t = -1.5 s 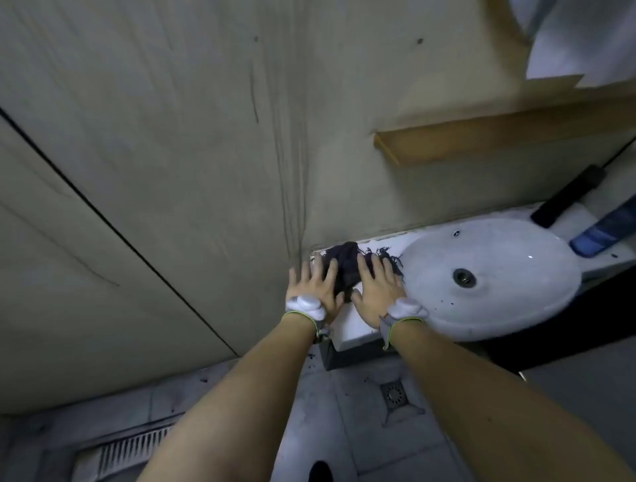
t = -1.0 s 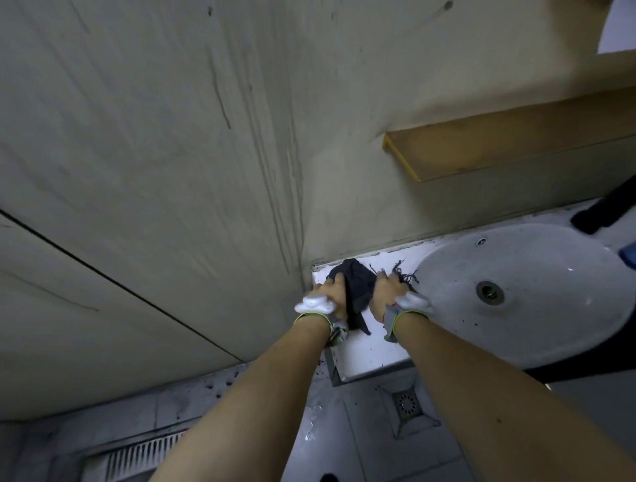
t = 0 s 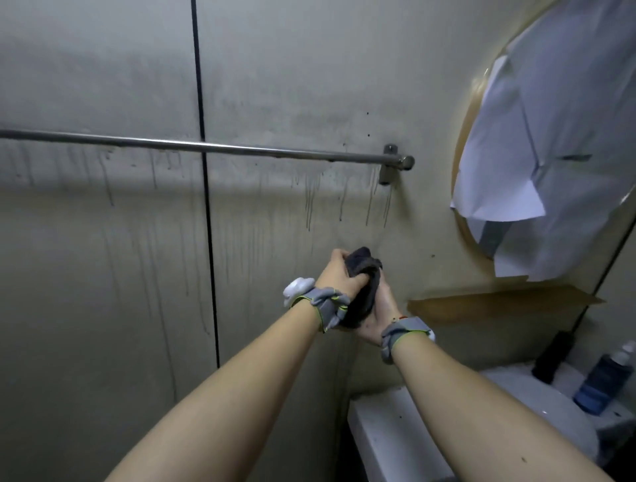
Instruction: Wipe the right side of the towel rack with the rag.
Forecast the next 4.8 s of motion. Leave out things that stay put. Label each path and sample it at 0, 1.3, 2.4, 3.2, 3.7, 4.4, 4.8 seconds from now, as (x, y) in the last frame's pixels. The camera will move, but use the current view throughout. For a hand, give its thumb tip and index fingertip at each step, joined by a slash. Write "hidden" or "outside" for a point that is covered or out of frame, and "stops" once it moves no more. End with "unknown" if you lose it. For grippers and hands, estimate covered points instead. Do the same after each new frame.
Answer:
dark gray rag: (362, 280) (382, 197) (417, 163) (404, 180) (393, 184) (370, 197) (358, 189)
left hand: (364, 275)/(351, 259) (344, 193)/(339, 153) (349, 198)/(341, 151) (351, 198)/(343, 154) (343, 192)/(341, 150) stops
right hand: (362, 260)/(332, 270) (387, 200)/(399, 175) (431, 152)/(405, 131) (414, 156)/(392, 138) (402, 192)/(409, 159) (369, 204)/(385, 178) (358, 203)/(373, 172)

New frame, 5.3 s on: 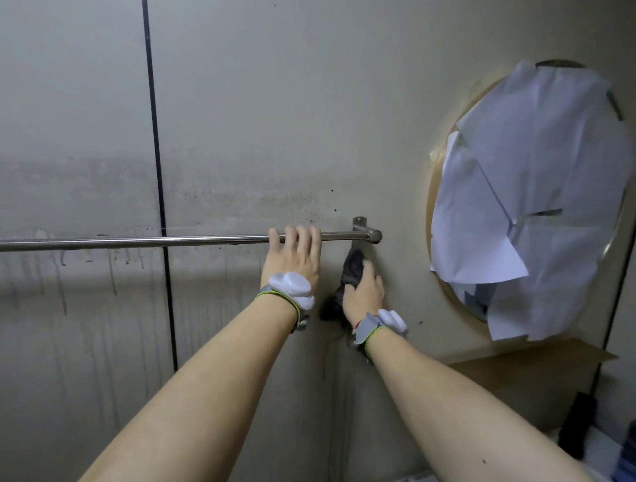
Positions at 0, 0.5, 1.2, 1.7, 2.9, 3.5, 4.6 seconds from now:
dark gray rag: (347, 278) (365, 279) (340, 266) (338, 257) (387, 236) (340, 221) (369, 246)
left hand: (308, 266)/(308, 223) (304, 268)/(310, 219) (274, 272)/(278, 220) stops
right hand: (353, 284)/(364, 261) (368, 281)/(380, 242) (343, 265)/(372, 251) (343, 276)/(354, 240) (401, 233)/(399, 203) (338, 214)/(347, 228) (369, 215)/(371, 232)

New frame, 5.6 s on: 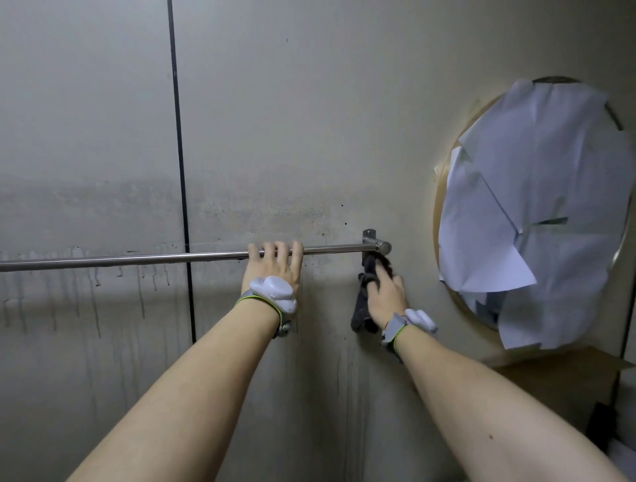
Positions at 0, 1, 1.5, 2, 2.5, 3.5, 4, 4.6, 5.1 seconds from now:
dark gray rag: (367, 288) (338, 291) (325, 269) (324, 275) (310, 274) (293, 240) (349, 243) (334, 245) (301, 253)
left hand: (292, 281)/(292, 236) (294, 283)/(294, 236) (226, 282)/(220, 240) (227, 286)/(217, 245) (227, 283)/(218, 242) (221, 285)/(217, 243) (220, 277)/(217, 242) (228, 291)/(219, 240) (178, 280)/(174, 252)
right hand: (375, 280)/(377, 258) (339, 284)/(355, 264) (326, 278)/(340, 258) (324, 284)/(333, 255) (310, 289)/(316, 260) (297, 249)/(295, 228) (357, 236)/(353, 211) (340, 250)/(329, 232) (278, 263)/(265, 228)

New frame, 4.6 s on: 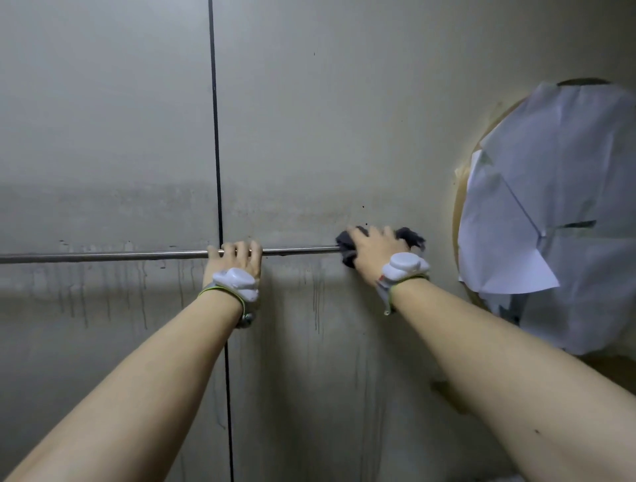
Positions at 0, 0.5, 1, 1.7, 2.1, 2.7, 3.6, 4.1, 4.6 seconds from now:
dark gray rag: (356, 244) (325, 251) (336, 247) (256, 268) (359, 263) (269, 271) (347, 230) (236, 240) (361, 240)
left hand: (258, 284)/(250, 237) (214, 273)/(211, 247) (216, 272)/(214, 246) (212, 276)/(211, 245) (214, 279)/(210, 245) (215, 278)/(209, 243) (215, 268)/(213, 251) (214, 275)/(214, 250) (162, 264)/(171, 235)
right hand: (361, 249)/(351, 232) (303, 260)/(292, 227) (326, 242)/(359, 246) (283, 240)/(278, 244) (394, 237)/(387, 248) (269, 214)/(273, 235) (349, 248)/(342, 223) (245, 257)/(231, 225) (352, 259)/(346, 225)

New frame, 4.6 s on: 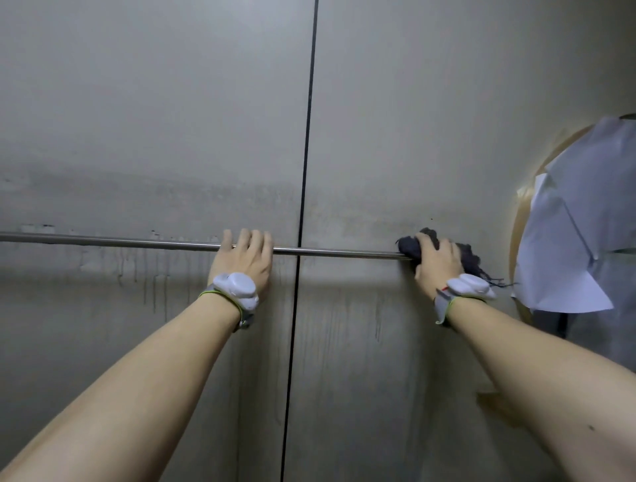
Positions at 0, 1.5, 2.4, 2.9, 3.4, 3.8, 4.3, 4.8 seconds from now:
dark gray rag: (435, 250) (349, 251) (278, 271) (274, 266) (359, 268) (272, 258) (307, 261) (277, 258)
left hand: (257, 260)/(262, 232) (233, 282)/(221, 248) (218, 272)/(222, 239) (222, 269)/(225, 239) (209, 265)/(222, 240) (213, 262)/(223, 239) (209, 276)/(211, 241) (147, 261)/(151, 239)
right hand: (425, 268)/(420, 235) (333, 254)/(342, 235) (301, 247)/(303, 258) (255, 252)/(244, 257) (359, 253)/(372, 263) (260, 207)/(276, 220) (281, 235)/(290, 229) (273, 237)/(287, 234)

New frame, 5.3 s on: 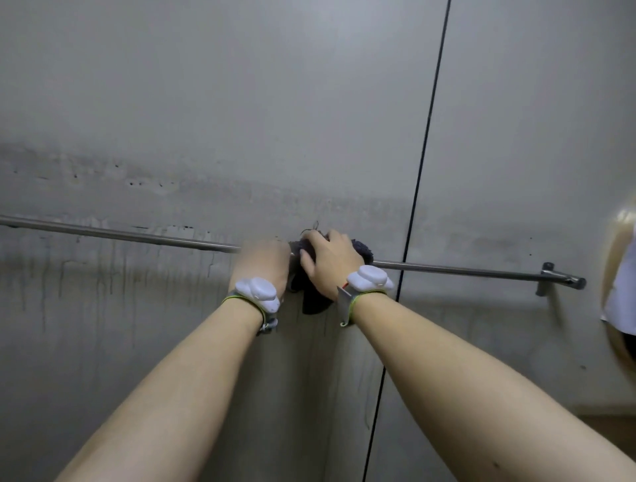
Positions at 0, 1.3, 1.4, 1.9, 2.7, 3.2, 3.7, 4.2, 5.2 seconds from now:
dark gray rag: (313, 266) (376, 275) (295, 271) (353, 309) (354, 262) (296, 262) (395, 256) (343, 274) (338, 273)
left hand: (281, 268)/(280, 244) (251, 282)/(249, 242) (250, 281)/(250, 240) (256, 287)/(250, 238) (247, 273)/(249, 242) (246, 267)/(250, 245) (247, 270)/(247, 245) (236, 276)/(245, 240) (181, 262)/(180, 234)
right hand: (303, 250)/(307, 238) (369, 257)/(349, 260) (316, 254)/(298, 259) (360, 255)/(360, 279) (327, 251)/(333, 246) (272, 252)/(278, 240) (372, 257)/(407, 264) (370, 251)/(361, 262) (367, 255)/(358, 272)

